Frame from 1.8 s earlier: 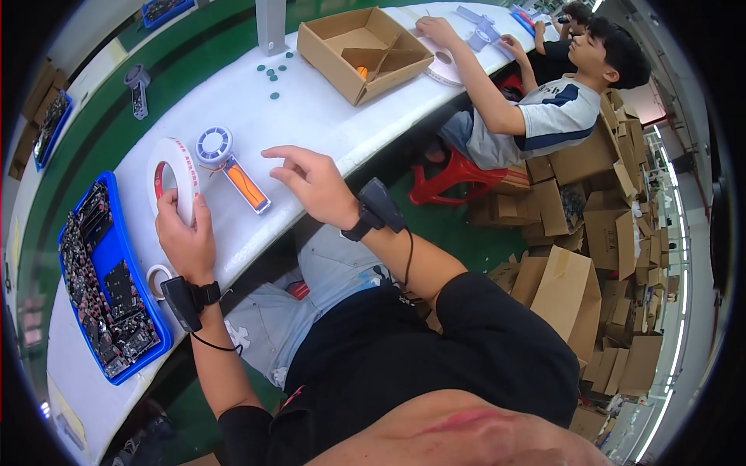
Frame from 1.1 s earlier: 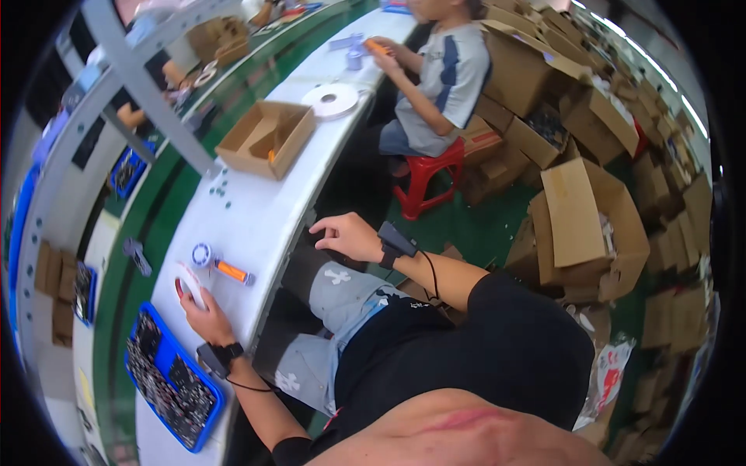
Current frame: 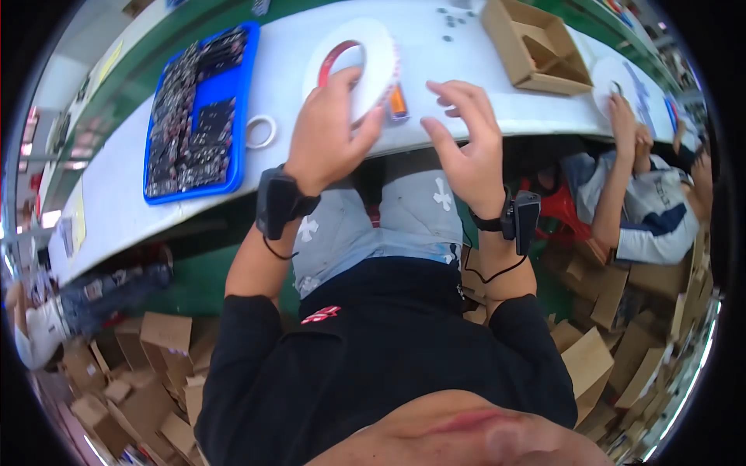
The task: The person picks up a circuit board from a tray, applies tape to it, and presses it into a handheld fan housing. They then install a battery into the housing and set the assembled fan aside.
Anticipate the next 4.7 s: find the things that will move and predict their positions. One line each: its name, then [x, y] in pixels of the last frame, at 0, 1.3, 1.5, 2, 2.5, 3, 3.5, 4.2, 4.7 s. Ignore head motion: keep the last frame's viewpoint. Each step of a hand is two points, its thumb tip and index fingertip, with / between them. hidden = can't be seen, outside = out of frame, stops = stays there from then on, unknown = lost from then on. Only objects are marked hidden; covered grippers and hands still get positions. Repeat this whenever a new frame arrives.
large white tape roll with red core: [352, 70] [306, 54] [299, 64] [304, 62] stops
small strip of white tape: hidden [410, 84] [403, 100] [396, 104] [394, 106] [389, 115] [383, 123] stops
left hand: [373, 110]/[356, 75] [342, 72]/[326, 50] [340, 61]/[326, 29] [366, 76]/[362, 40] [376, 77]/[368, 44] [344, 71]/[345, 49] [216, 103]/[220, 92] [331, 105]/[320, 96] [329, 102]/[328, 100]
right hand: [430, 121]/[428, 92] [422, 96]/[423, 54] [410, 101]/[394, 73] [397, 104]/[387, 88] [400, 97]/[388, 79] [383, 101]/[406, 87] [394, 89]/[406, 85] [394, 81]/[386, 74] [362, 88]/[359, 76]

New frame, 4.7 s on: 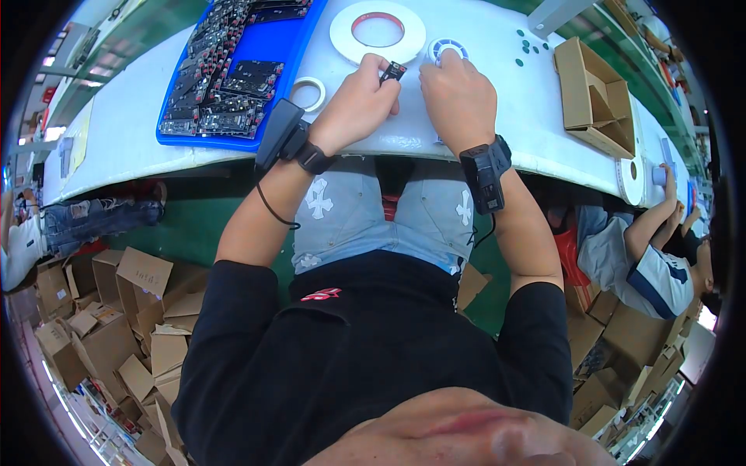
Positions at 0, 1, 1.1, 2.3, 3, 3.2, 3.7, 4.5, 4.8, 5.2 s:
black circuit board: [392, 76] [407, 82] [407, 83] [414, 96] [401, 96] [395, 82] [389, 75] [384, 87] [398, 89] [403, 92]
left hand: [390, 82]/[388, 78] [409, 79]/[421, 85] [410, 79]/[422, 85] [428, 84]/[438, 82] [415, 91]/[417, 102] [409, 93]/[417, 86] [397, 83]/[406, 71] [392, 66]/[404, 73] [407, 65]/[420, 73] [413, 73]/[423, 78]
right hand: [427, 78]/[428, 66] [443, 78]/[449, 70] [445, 78]/[451, 70] [453, 79]/[457, 75] [433, 91]/[431, 80] [432, 85]/[430, 72] [424, 67]/[425, 61] [415, 59]/[417, 56] [439, 77]/[441, 68] [435, 76]/[438, 68]

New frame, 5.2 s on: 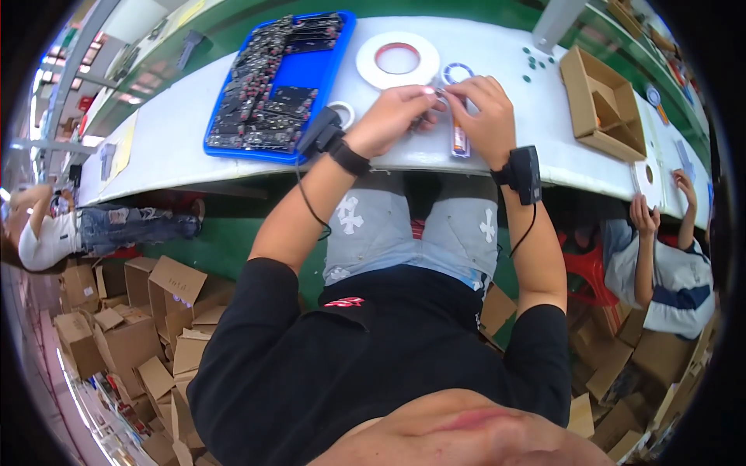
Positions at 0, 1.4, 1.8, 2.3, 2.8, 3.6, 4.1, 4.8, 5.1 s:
black circuit board: [424, 112] [407, 112] [402, 111] [406, 114] [423, 124] [423, 118] [464, 126] [492, 107] [480, 118]
left hand: [431, 95]/[442, 99] [419, 97]/[431, 101] [419, 95]/[429, 99] [420, 100]/[430, 104] [437, 113]/[445, 119] [439, 102]/[447, 97] [455, 119]/[465, 99] [460, 96]/[476, 85] [460, 97]/[471, 86]
right hand: [450, 95]/[452, 88] [436, 98]/[441, 90] [426, 99]/[429, 91] [432, 107]/[433, 98] [451, 116]/[449, 108] [451, 102]/[451, 96] [477, 119]/[482, 107] [483, 110]/[495, 109] [471, 123]/[489, 113]

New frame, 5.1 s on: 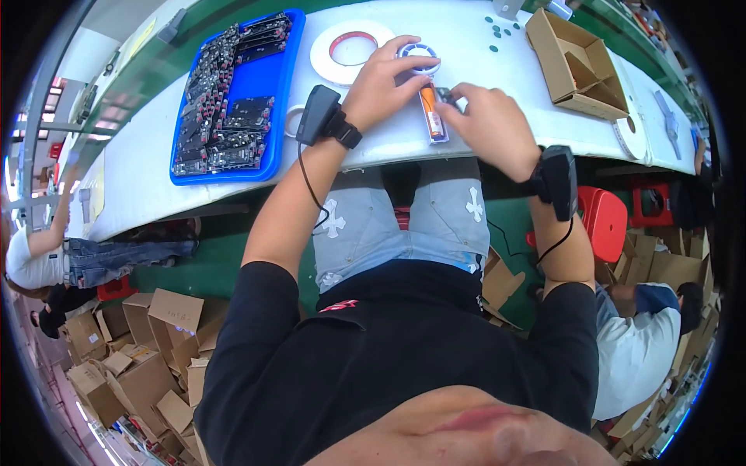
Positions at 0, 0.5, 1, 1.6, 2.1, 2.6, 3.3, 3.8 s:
lavender handheld fan housing with orange battery: [427, 92] [427, 92] [427, 92] [427, 92] [427, 92] [427, 83] outside outside
black circuit board: [450, 100] [444, 115] [448, 101] [441, 108] [437, 112] [442, 98] outside outside
lavender handheld fan housing with orange battery: [559, 8] [559, 8] [559, 8] [559, 8] [559, 8] [559, 8] [559, 8] outside
left hand: [425, 82]/[436, 68] [408, 94]/[425, 87] [414, 98]/[427, 57] unknown
right hand: [442, 108]/[458, 93] [434, 121]/[454, 114] [445, 119]/[458, 102] [433, 119]/[445, 95] [452, 145]/[440, 98] [439, 113]/[453, 91] outside outside

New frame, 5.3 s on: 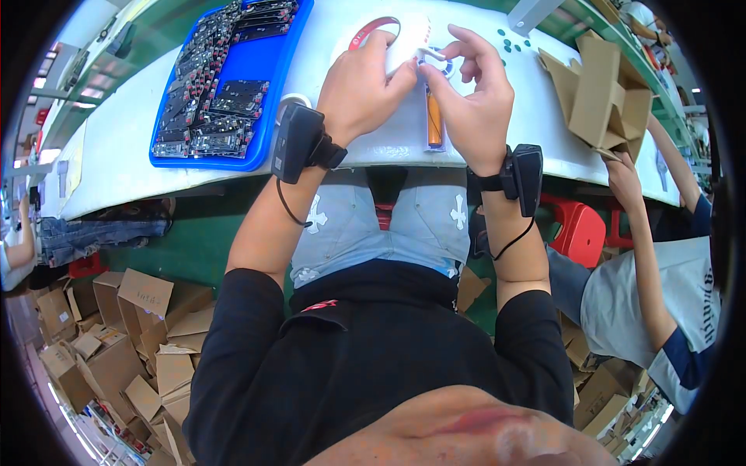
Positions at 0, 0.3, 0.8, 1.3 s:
large white tape roll with red core: [382, 44] [393, 54] [353, 38] [356, 41]
small strip of white tape: [429, 54] [440, 78] [453, 117] [436, 130]
left hand: [413, 66]/[390, 43] [402, 46]/[391, 43] [404, 66]/[404, 24] [429, 102]/[432, 48]
right hand: [431, 66]/[448, 32] [443, 81]/[459, 49] [461, 115]/[455, 74] [439, 129]/[427, 100]

